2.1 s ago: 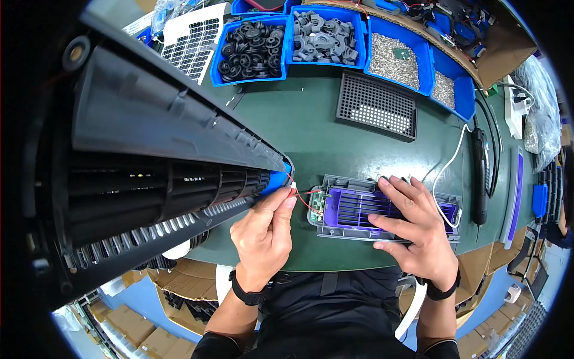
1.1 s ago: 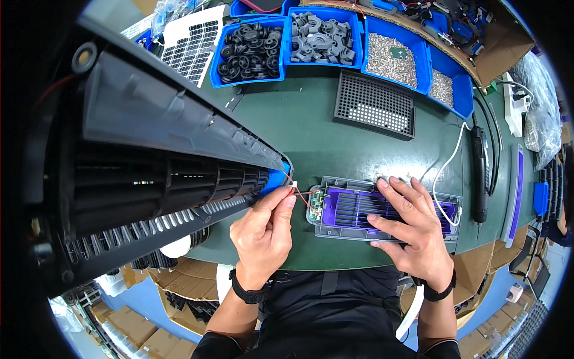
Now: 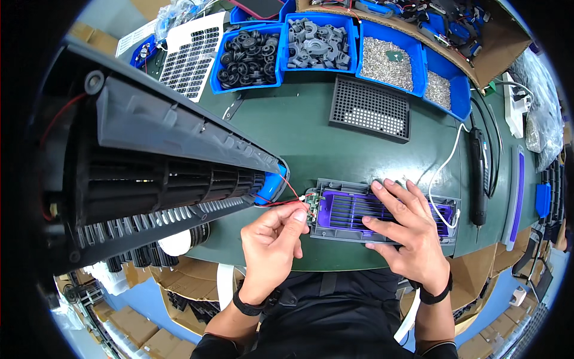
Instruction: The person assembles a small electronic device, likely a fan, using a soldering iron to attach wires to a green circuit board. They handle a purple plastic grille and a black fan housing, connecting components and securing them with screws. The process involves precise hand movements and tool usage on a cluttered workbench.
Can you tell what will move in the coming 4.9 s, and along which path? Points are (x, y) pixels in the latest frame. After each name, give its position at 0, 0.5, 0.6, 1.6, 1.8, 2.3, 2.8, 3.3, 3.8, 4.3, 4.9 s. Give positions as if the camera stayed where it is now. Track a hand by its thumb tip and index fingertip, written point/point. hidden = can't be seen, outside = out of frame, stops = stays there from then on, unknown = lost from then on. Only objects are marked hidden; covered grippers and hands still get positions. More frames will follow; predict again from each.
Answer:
red and black wire with connector: (282, 203) (285, 201) (285, 200) (285, 199) (276, 201) (280, 204) (272, 203) (268, 203) (277, 196) (285, 190) (284, 191)
left hand: (301, 212)/(305, 205) (296, 215)/(306, 209) (297, 216)/(306, 209) (299, 209)/(299, 208) (299, 209)/(299, 209) (305, 213)/(299, 216) (314, 209)/(305, 198) (310, 203)/(306, 197) (304, 200)/(302, 197) (291, 198)/(287, 195) (294, 200)/(288, 196)

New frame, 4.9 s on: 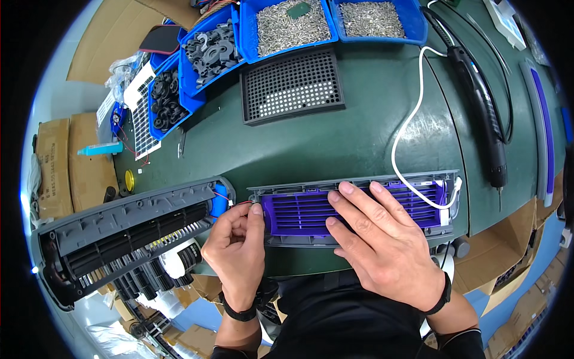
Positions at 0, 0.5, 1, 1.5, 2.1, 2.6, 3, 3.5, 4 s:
red and black wire with connector: (242, 203) (241, 202) (241, 202) (242, 201) (243, 202) (245, 202) (242, 207) (235, 215) (235, 215)
left hand: (254, 209)/(249, 207) (251, 208)/(250, 204) (247, 208)/(248, 204) (249, 208)/(249, 205) (257, 206)/(254, 207) (263, 206)/(261, 207) (262, 212)/(260, 207) (277, 223)/(266, 204) (275, 226)/(265, 206)

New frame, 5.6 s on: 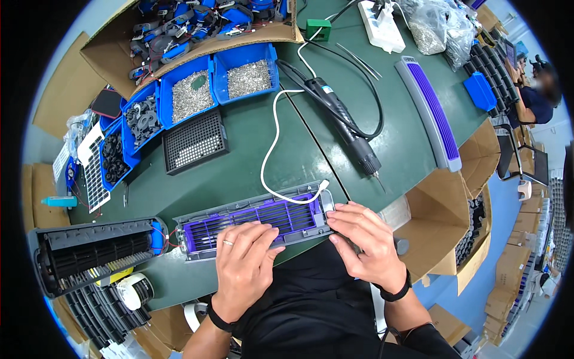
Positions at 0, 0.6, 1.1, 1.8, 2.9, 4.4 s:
black electric screwdriver: (344, 125) (341, 122) (368, 104) (405, 171) (382, 219) (360, 232)
white USB cable: (277, 132) (277, 132) (277, 132) (277, 132) (268, 118) (266, 124)
gray panel with purple grille: (256, 224) (256, 230) (248, 224) (231, 229) (219, 236) (242, 222)
left hand: (277, 248)/(274, 232) (284, 253)/(278, 240) (289, 245)/(278, 229) (317, 229)/(297, 164) (300, 169)/(309, 150) (301, 233)/(308, 205)
right hand: (333, 238)/(331, 223) (348, 165)/(355, 127) (351, 124)/(363, 89) (372, 174)/(380, 122) (307, 230)/(340, 184) (443, 261)/(268, 212)

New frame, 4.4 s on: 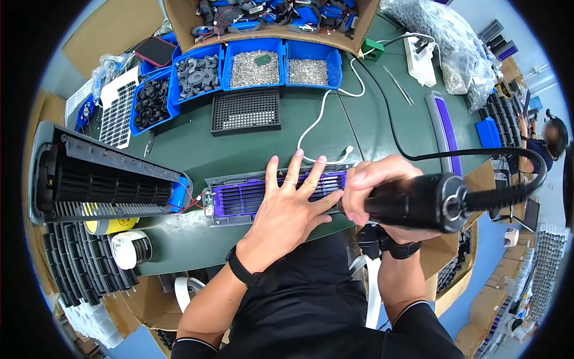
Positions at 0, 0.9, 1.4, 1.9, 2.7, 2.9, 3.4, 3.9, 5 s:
black electric screwdriver: (413, 201) (437, 185) (442, 180) (435, 194) (449, 187) (454, 186) (448, 175) (430, 193) (394, 131)
left hand: (327, 218)/(340, 193) (334, 222)/(340, 196) (337, 203)/(342, 199) (335, 198)/(340, 199) (339, 202)/(348, 194) (337, 198)/(341, 196) (286, 153)/(275, 136) (361, 225)/(350, 219) (342, 227)/(341, 202)
right hand: (469, 221)/(341, 176) (486, 222)/(395, 164) (498, 207)/(421, 160) (492, 220)/(400, 184) (506, 216)/(430, 163) (514, 217)/(457, 163) (505, 216)/(459, 145) (483, 203)/(430, 175) (394, 151)/(401, 126)

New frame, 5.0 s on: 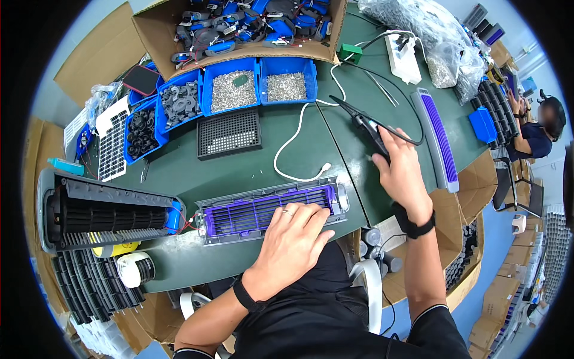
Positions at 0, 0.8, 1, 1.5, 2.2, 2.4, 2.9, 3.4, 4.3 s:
black electric screwdriver: (377, 136) (385, 151) stops
small green circuit board with gray bracket: hidden hidden (338, 209) (334, 198) (333, 185) (334, 185) (335, 184) (332, 189) (331, 183)
left hand: (330, 238)/(326, 214) (332, 233)/(334, 178) (332, 232)/(334, 177) (336, 229)/(330, 177) (334, 226)/(323, 175) unknown
right hand: (379, 156)/(384, 130) (342, 229)/(336, 203) (338, 227)/(334, 201) (341, 194)/(336, 182) (340, 174)/(338, 179) (341, 174)/(338, 180) (343, 176)/(339, 178) (338, 176)/(334, 177) (343, 165)/(334, 164)

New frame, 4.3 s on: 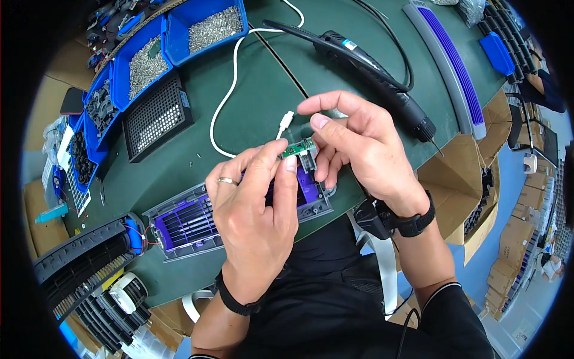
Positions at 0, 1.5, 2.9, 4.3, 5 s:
small green circuit board with gray bracket: (300, 149) (313, 161) (300, 152) stops
left hand: (285, 165)/(281, 145) (298, 175)/(295, 158) (293, 170)/(285, 152) (286, 167)/(289, 153) (283, 177)/(296, 160)
right hand: (313, 118)/(302, 116) (322, 171)/(316, 117) (320, 172)/(319, 164) (312, 171)/(309, 139) (315, 175)/(311, 145)

